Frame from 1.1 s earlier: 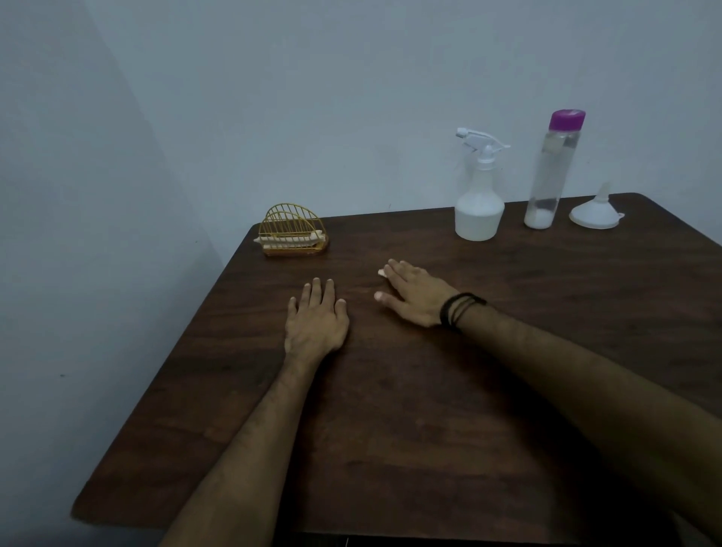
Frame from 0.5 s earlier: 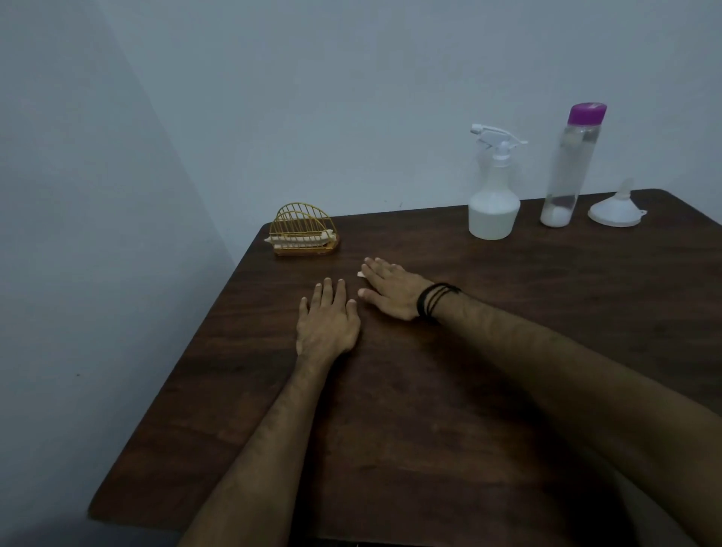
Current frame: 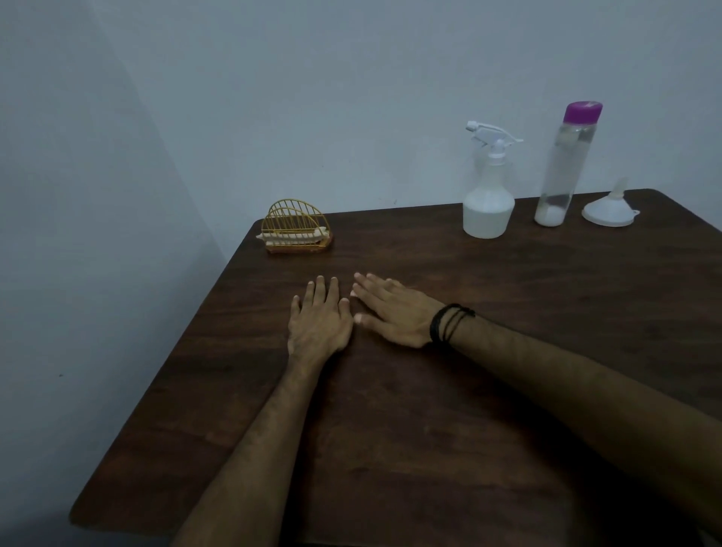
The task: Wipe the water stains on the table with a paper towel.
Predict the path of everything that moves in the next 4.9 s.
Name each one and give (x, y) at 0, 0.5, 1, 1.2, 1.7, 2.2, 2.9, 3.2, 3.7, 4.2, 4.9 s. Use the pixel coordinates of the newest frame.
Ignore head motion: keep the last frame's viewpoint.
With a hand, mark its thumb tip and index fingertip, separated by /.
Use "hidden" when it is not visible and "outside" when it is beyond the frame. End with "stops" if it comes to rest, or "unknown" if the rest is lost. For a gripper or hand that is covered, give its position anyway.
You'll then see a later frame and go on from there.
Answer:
white paper towel: (353, 294) (364, 300) (388, 323) (449, 279) (466, 282) (406, 279) (407, 274) (408, 272) (480, 329) (688, 374) hidden
left hand: (343, 298)/(331, 276) (344, 298)/(332, 276) (346, 297)/(332, 275) (345, 298)/(331, 277) (346, 298)/(331, 278) (345, 298)/(330, 278) (344, 298)/(332, 276) (347, 300)/(332, 278) (456, 329)/(427, 298) (674, 412)/(618, 363) outside
right hand: (358, 317)/(356, 284) (378, 317)/(367, 291) (403, 351)/(389, 311) (453, 301)/(450, 272) (470, 311)/(467, 276) (408, 300)/(407, 271) (354, 302)/(348, 278) (417, 285)/(410, 262) (501, 330)/(472, 319) (700, 376)/(698, 365) outside

